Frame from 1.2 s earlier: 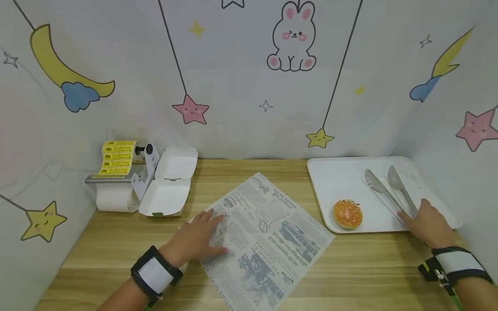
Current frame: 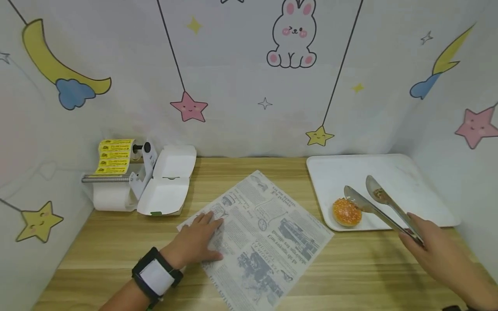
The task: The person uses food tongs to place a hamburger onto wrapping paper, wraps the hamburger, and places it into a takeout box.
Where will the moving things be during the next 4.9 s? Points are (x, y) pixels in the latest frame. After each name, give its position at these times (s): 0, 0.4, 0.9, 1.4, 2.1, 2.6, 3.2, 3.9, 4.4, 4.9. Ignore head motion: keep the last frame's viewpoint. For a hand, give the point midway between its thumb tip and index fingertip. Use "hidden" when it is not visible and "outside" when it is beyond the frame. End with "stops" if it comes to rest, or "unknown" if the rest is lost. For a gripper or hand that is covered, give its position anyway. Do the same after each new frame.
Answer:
metal food tongs: (386, 212) (382, 230) (376, 229) (365, 224) (280, 231) (282, 236) (316, 227) (393, 194) (392, 202) (391, 205)
sesame bun hamburger: (347, 213) (347, 213) (348, 211) (335, 203) (253, 222) (255, 226) stops
right hand: (391, 222) (391, 236) (384, 239) (368, 235) (293, 237) (293, 241) (326, 232) (390, 208) (393, 214) (384, 209)

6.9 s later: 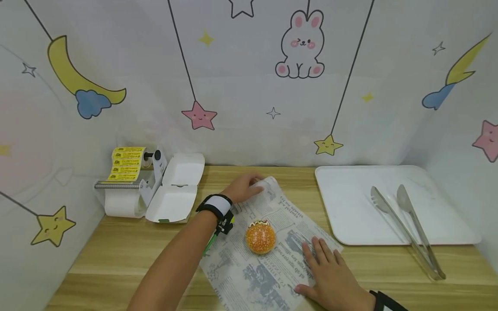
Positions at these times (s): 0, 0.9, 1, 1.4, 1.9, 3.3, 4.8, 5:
left hand: (259, 182) (258, 218) (257, 228) (250, 256) (255, 253) (255, 249) (258, 250) (259, 248)

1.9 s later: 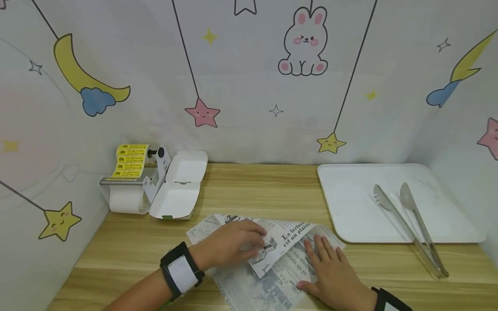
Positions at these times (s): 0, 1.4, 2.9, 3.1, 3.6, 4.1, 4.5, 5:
newspaper-print wrapping paper: (265, 251) (265, 250) (267, 242) (268, 239) (267, 236) stops
left hand: (257, 249) (257, 246) (261, 246) (262, 245) (260, 220) (255, 215) (254, 210) (256, 221)

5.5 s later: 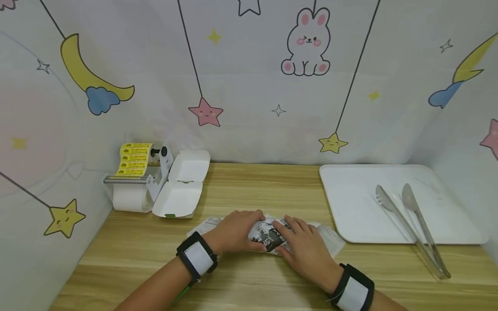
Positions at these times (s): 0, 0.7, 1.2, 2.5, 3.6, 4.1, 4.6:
newspaper-print wrapping paper: (266, 234) (268, 235) (268, 234) (267, 237) (260, 239) stops
right hand: (270, 233) (288, 255) (291, 238) (285, 230) (274, 235) (267, 233) (261, 235)

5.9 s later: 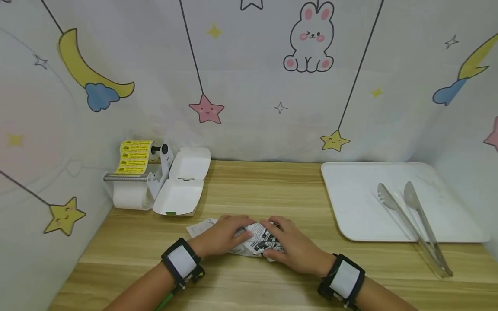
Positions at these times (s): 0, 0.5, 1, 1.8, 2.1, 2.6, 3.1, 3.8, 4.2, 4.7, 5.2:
newspaper-print wrapping paper: (256, 238) (251, 237) (251, 236) (251, 235) (249, 235) (256, 236) (264, 236) (266, 234) (266, 237) stops
left hand: (252, 226) (219, 214) (214, 220) (207, 223) (210, 215) (240, 217) (255, 228) (259, 233) stops
right hand: (257, 234) (259, 234) (257, 236) (255, 237) (254, 238) (256, 240) (258, 241) (262, 233) (266, 227) (267, 206) (263, 215)

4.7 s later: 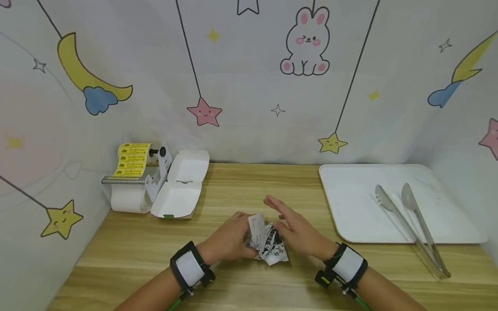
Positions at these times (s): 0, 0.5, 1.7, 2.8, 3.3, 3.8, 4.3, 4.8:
left hand: (256, 238) (255, 238) (255, 240) (256, 236) (250, 221) (126, 197) (105, 197) (112, 196)
right hand: (265, 208) (261, 217) (266, 236) stops

